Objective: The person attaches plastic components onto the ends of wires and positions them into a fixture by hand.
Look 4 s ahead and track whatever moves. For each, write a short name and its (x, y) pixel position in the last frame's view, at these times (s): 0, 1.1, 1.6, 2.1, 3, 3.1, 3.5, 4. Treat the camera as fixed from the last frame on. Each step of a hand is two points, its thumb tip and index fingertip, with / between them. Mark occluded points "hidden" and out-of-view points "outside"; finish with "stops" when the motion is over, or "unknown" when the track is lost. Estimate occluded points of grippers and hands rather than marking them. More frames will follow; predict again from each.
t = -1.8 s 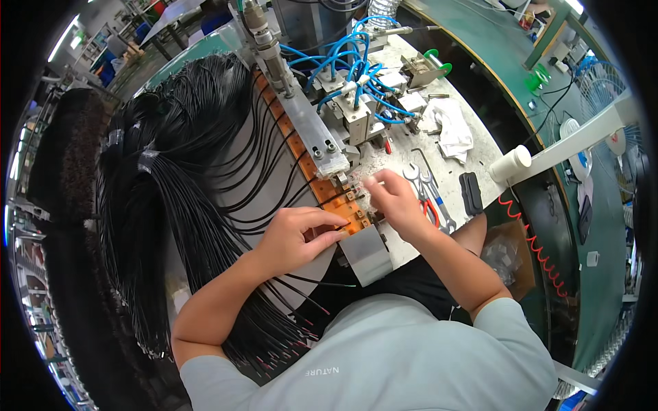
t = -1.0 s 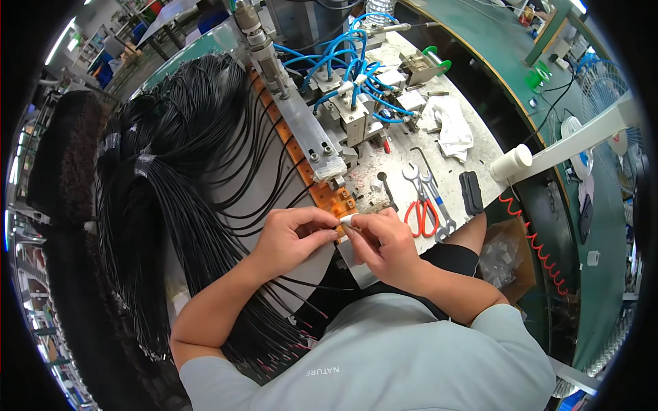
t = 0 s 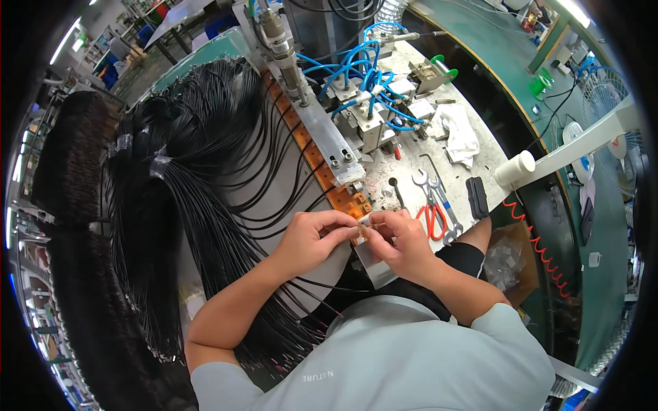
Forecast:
black wire: (264, 236) (268, 238) (341, 212) (343, 213) (300, 228) stops
black wire: (314, 284) (314, 284) (314, 284) (314, 284) (314, 284) (314, 284) (314, 284) (274, 245)
left hand: (353, 234)/(355, 226) (354, 240)/(355, 233) (324, 225)/(329, 220) (325, 230)/(329, 223) (187, 175)/(165, 162) (197, 193)/(172, 177) (235, 283)/(208, 254) (342, 279)/(355, 270)
right hand: (368, 232)/(366, 225) (363, 227)/(369, 221) (368, 192)/(373, 199) (367, 193)/(371, 199) (609, 248)/(564, 297) (608, 246)/(562, 294) (598, 247)/(550, 293) (394, 277)/(397, 276)

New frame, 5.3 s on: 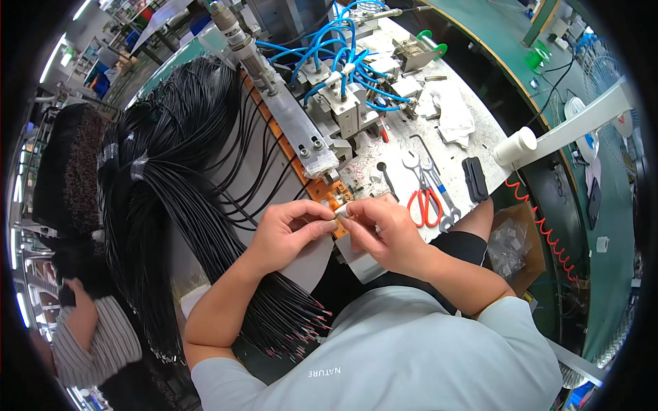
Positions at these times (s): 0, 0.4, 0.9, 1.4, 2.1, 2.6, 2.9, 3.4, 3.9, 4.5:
black wire: (245, 227) (244, 227) (244, 231) (240, 233) (280, 213) (299, 222) (334, 199) hidden hidden hidden
small bunch of black wires: hidden hidden hidden hidden (203, 225) (262, 230) (304, 211) (302, 211) (302, 213) (296, 213)
left hand: (328, 229)/(332, 220) (328, 229)/(331, 219) (330, 229)/(333, 219) (325, 236)/(330, 227) (214, 241)/(226, 236) (324, 266)/(333, 254) (328, 228)/(328, 225) (323, 222)/(319, 214) (320, 227)/(318, 218) (322, 222)/(320, 208)
right hand: (346, 225)/(348, 220) (351, 224)/(349, 220) (352, 226)/(349, 221) (348, 230)/(352, 223) (362, 179)/(370, 184) (349, 178)/(356, 188) (354, 178)/(358, 188) (342, 220)/(343, 213) (340, 222)/(342, 215) (334, 215)/(343, 206)

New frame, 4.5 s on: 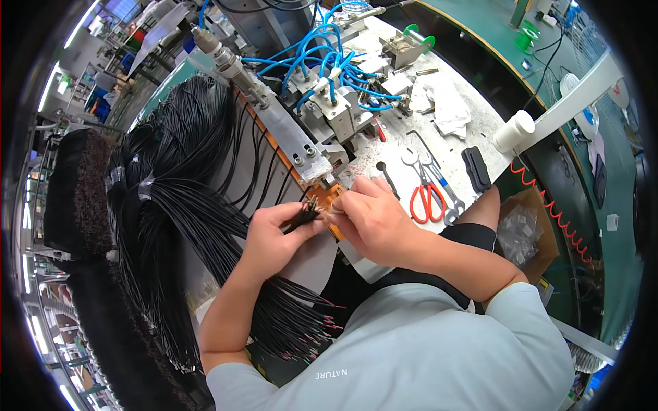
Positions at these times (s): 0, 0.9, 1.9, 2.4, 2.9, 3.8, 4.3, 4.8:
small bunch of black wires: (298, 219) (312, 232) (310, 226) (303, 218) (302, 222) (315, 234) (315, 233) (308, 226)
right hand: (336, 219)/(344, 209) (348, 184)/(354, 190) (351, 185)/(357, 192) (346, 215)/(345, 208) (341, 231)/(345, 216) (349, 187)/(355, 190) (352, 185)/(357, 189) (363, 218)/(369, 217)

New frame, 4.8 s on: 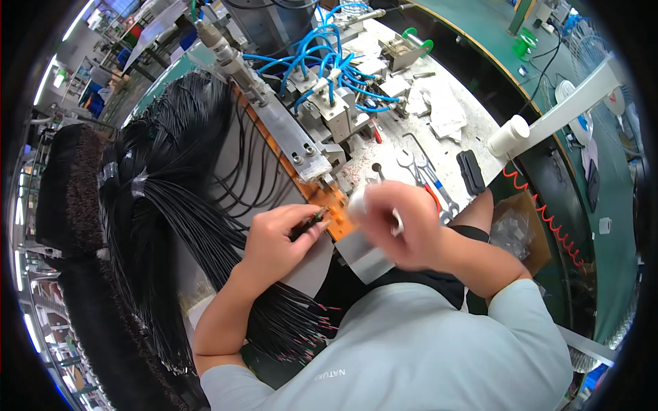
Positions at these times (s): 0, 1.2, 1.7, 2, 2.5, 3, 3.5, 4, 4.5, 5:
left hand: (321, 225)/(320, 210) (318, 225)/(318, 215) (316, 226)/(318, 223) (319, 228)/(320, 223) (326, 235)/(330, 222) (323, 235)/(323, 220) (319, 227)/(317, 219) (319, 228)/(316, 218) (319, 230)/(319, 222) (320, 229)/(319, 222)
right hand: (360, 218)/(365, 217) (338, 225)/(338, 213) (338, 229)/(337, 220) (337, 230)/(338, 218) (335, 225)/(343, 214) (344, 182)/(349, 189) (355, 215)/(361, 210) (336, 230)/(337, 223) stops

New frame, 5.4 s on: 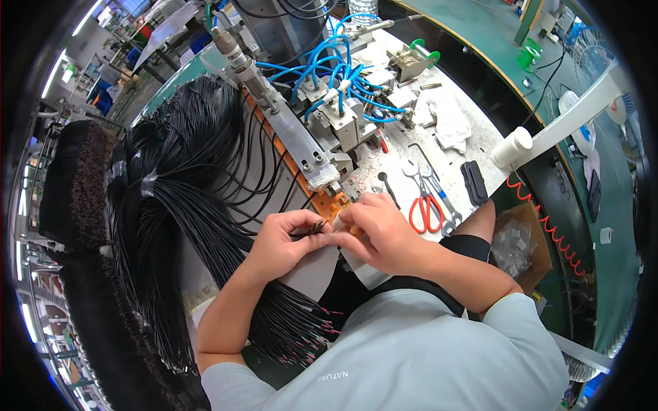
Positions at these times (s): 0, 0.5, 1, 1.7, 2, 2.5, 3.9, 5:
small bunch of black wires: (301, 232) (314, 242) (309, 233) (303, 230) (303, 234) (302, 233) stops
left hand: (328, 241)/(328, 231) (331, 248)/(336, 233) (328, 230)/(329, 217) (329, 233)/(324, 222) (330, 236)/(331, 229) (324, 235)/(327, 224) (324, 230)/(327, 220) (329, 232)/(333, 221)
right hand: (344, 233)/(348, 228) (355, 193)/(360, 198) (364, 188)/(371, 194) (341, 233)/(342, 227) (345, 239)/(348, 228) (338, 234)/(344, 221) (353, 228)/(356, 220) (347, 216)/(351, 212)

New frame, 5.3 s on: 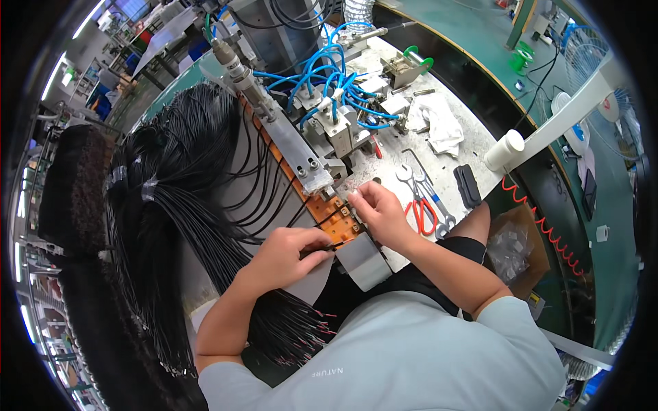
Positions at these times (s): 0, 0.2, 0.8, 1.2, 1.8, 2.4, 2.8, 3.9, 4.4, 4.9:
small bunch of black wires: (309, 250) (307, 244) (300, 233) (311, 235) (311, 236) (301, 231) (302, 235) (314, 256) (303, 234) (304, 237)
left hand: (324, 248)/(325, 236) (322, 246)/(321, 235) (318, 233)/(318, 223) (326, 236)/(329, 225) (327, 235)/(331, 224) (321, 232)/(324, 224) (324, 234)/(325, 224) (329, 259)/(338, 247) (321, 235)/(325, 224) (324, 236)/(323, 224)
right hand: (350, 198)/(356, 204) (347, 196)/(352, 201) (406, 304)/(405, 298) (413, 289)/(404, 282) (411, 283)/(400, 274) (370, 253)/(368, 244) (341, 236)/(342, 227) (349, 200)/(356, 205) (359, 198)/(363, 204) (340, 239)/(339, 229)

